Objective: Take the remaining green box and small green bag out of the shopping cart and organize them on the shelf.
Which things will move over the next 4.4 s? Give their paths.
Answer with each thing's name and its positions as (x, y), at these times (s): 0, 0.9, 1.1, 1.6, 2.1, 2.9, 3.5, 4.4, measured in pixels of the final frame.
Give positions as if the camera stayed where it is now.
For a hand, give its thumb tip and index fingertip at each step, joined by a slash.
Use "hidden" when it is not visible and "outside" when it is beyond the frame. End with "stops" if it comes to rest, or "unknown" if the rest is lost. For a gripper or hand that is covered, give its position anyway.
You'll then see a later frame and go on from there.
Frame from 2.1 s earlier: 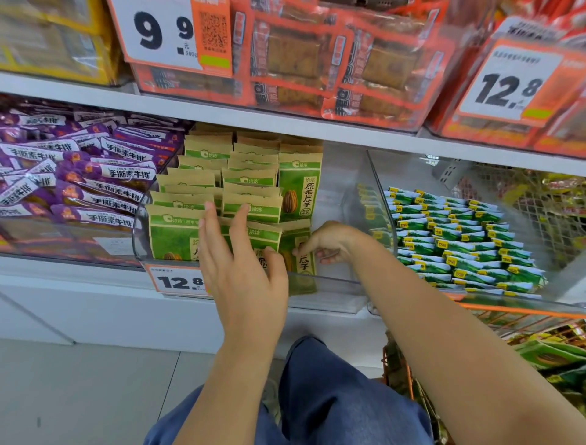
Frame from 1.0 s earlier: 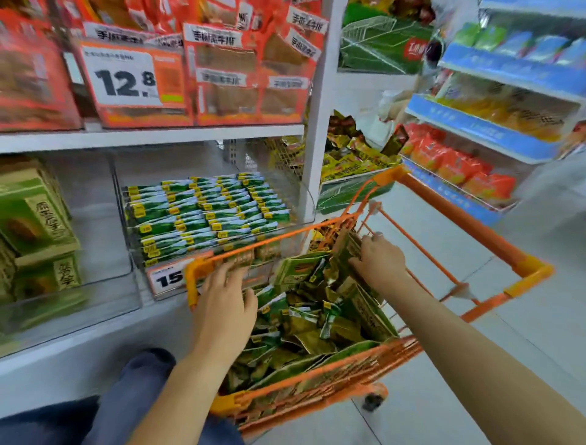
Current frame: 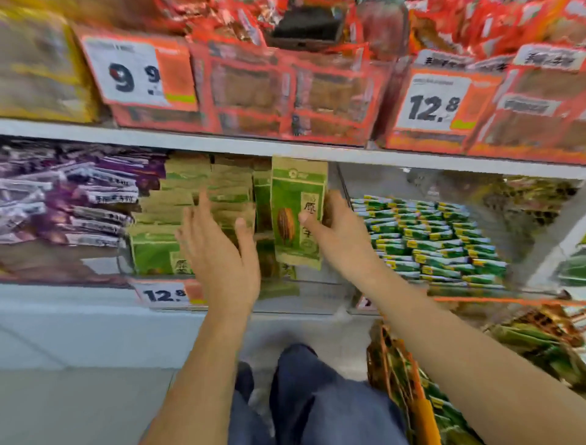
green sunflower seed box: (299, 213) (284, 244) (285, 211) (279, 210) (275, 213) (267, 220) stops
small green pea bag: hidden hidden hidden hidden hidden (494, 383) (519, 372) (519, 254)
left hand: (236, 215)/(202, 189) (236, 221)/(198, 192) (238, 222)/(200, 193) (238, 223)/(202, 193) (238, 221)/(201, 193) (484, 366)/(472, 362) (529, 398)/(512, 327) (517, 254)/(502, 249)
right hand: (299, 212)/(310, 206) (275, 263)/(284, 245) (275, 227)/(296, 204) (263, 223)/(282, 203) (277, 196)/(309, 179) (508, 403)/(495, 377) (507, 338)/(517, 353) (521, 305)/(516, 275)

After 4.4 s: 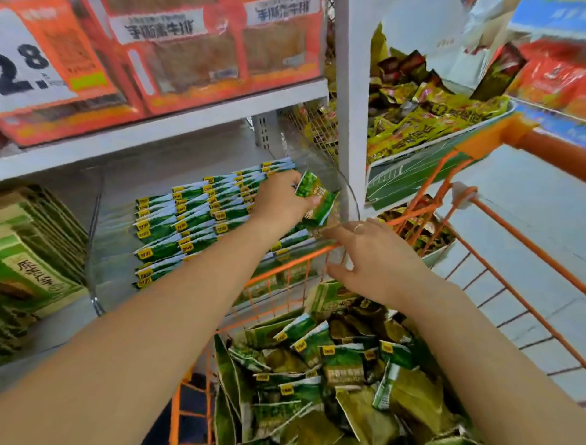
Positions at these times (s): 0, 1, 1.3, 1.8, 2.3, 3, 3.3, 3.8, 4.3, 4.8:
green sunflower seed box: (331, 296) (331, 296) (331, 296) (331, 296) (327, 296) (198, 279) (31, 349) outside (39, 272) (51, 267)
small green pea bag: (316, 197) (322, 202) (307, 192) (327, 222) (309, 232) hidden hidden hidden hidden hidden
left hand: (320, 197)/(306, 198) (327, 219)/(324, 187) (305, 195)/(298, 182) (318, 226)/(311, 215) (283, 239)/(296, 231) (160, 317)/(168, 299) outside/(25, 334) outside outside outside
right hand: (320, 257)/(318, 223) (328, 209)/(343, 219) (330, 228)/(328, 199) (337, 217)/(328, 215) (326, 293)/(317, 273) (247, 246)/(247, 222) (43, 354)/(39, 280) outside (35, 271)/(50, 253) (24, 293)/(67, 254)

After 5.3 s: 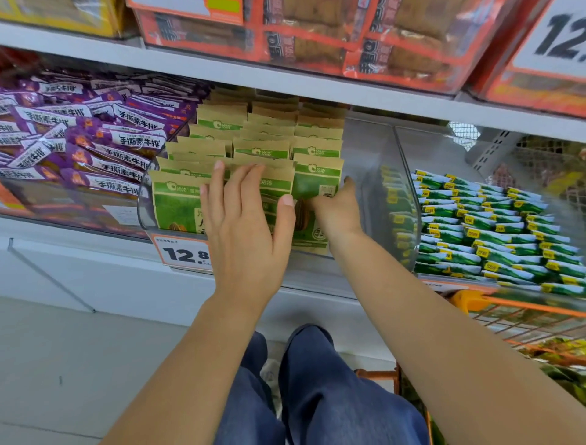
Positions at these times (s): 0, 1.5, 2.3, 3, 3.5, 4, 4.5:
green sunflower seed box: (316, 202) (316, 159) stops
green sunflower seed box: hidden outside (352, 196) (318, 221) (323, 197) (318, 199) (316, 197)
left hand: (280, 195)/(258, 167) (580, 346)/outside (260, 197)/(264, 174) (260, 194)/(269, 166) (268, 202)/(271, 175) (270, 208)/(277, 187) (296, 214)/(299, 177)
right hand: (312, 200)/(346, 176) outside (361, 189)/(360, 179) (300, 252)/(312, 238) (297, 221)/(323, 195) (298, 219)/(325, 188) (351, 218)/(378, 181)

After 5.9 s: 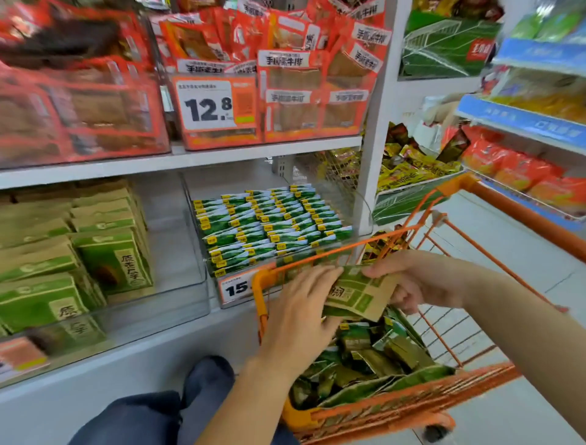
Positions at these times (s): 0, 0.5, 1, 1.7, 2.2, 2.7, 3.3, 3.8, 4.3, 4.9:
green sunflower seed box: (359, 294) (190, 287) (140, 231) (137, 262) (118, 266) stops
green sunflower seed box: hidden hidden hidden hidden hidden (385, 383) (353, 396) (332, 316) (158, 260) (138, 269)
left hand: (344, 311)/(345, 261) (173, 272)/(190, 272) (47, 281)/(39, 264) (62, 296)/(44, 269) (81, 304)/(38, 269) (321, 320)/(314, 296) (318, 323)/(320, 316) (267, 274)/(285, 274) (129, 284)/(132, 274) (2, 297)/outside
right hand: (358, 276)/(366, 299) (209, 261)/(209, 265) (140, 250)/(137, 233) (135, 275)/(164, 278) (146, 277)/(160, 265) (381, 312)/(385, 303) (363, 394)/(354, 382) (339, 296)/(340, 307) (211, 261)/(206, 264) (143, 275)/(155, 266)

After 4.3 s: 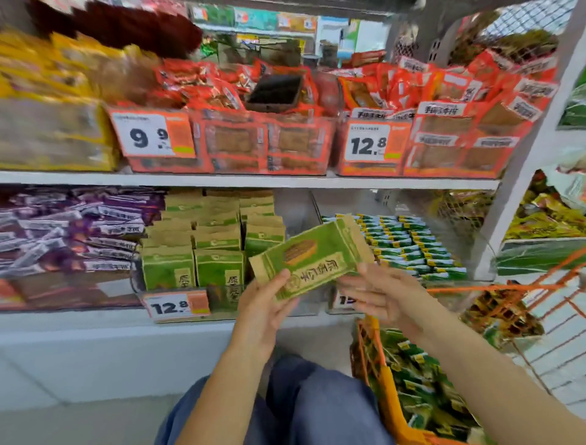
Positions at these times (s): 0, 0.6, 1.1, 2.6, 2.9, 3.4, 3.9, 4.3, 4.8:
green sunflower seed box: (311, 258) (271, 262) (268, 261) (256, 235) stops
green sunflower seed box: hidden hidden hidden (489, 390) (427, 338) (308, 250) (269, 277) (269, 269) (261, 271)
left hand: (291, 271)/(288, 264) (209, 259)/(196, 244) (211, 260)/(196, 243) (441, 340)/(437, 325) (404, 303)/(406, 313) (260, 257)/(261, 255) (210, 271)/(212, 254) (244, 275)/(226, 245) (234, 275)/(216, 243)
right hand: (357, 268)/(345, 271) (274, 268)/(282, 263) (262, 280)/(265, 254) (490, 390)/(494, 388) (431, 322)/(412, 312) (333, 251)/(330, 244) (267, 267)/(269, 256) (265, 282)/(268, 268) (257, 279)/(260, 274)

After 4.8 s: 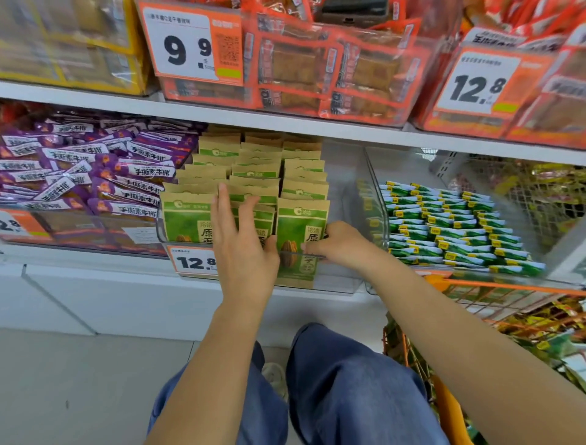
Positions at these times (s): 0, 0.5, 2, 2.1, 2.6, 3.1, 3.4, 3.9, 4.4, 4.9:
green sunflower seed box: (300, 237) (284, 239) stops
small green pea bag: hidden (494, 295) (583, 236) (583, 248) (551, 270) outside outside outside outside hidden
small green pea bag: hidden hidden (553, 421) (553, 421) (553, 421) (552, 424) (541, 440) outside outside (583, 248)
left hand: (272, 239)/(255, 199) (425, 291)/(431, 250) (549, 233)/(547, 233) (558, 248)/(538, 247) (517, 267)/(508, 268) (522, 330)/(519, 343) (495, 338)/(489, 346) (556, 358)/outside (568, 315)/(552, 292) (560, 250)/(534, 251)
right hand: (298, 245)/(301, 241) (492, 297)/(477, 288) (574, 277)/(557, 276) (583, 281)/(565, 279) outside/(566, 277) (526, 400)/(516, 387) (536, 432)/(515, 405) (556, 351)/(542, 355) (569, 299)/(578, 315) outside

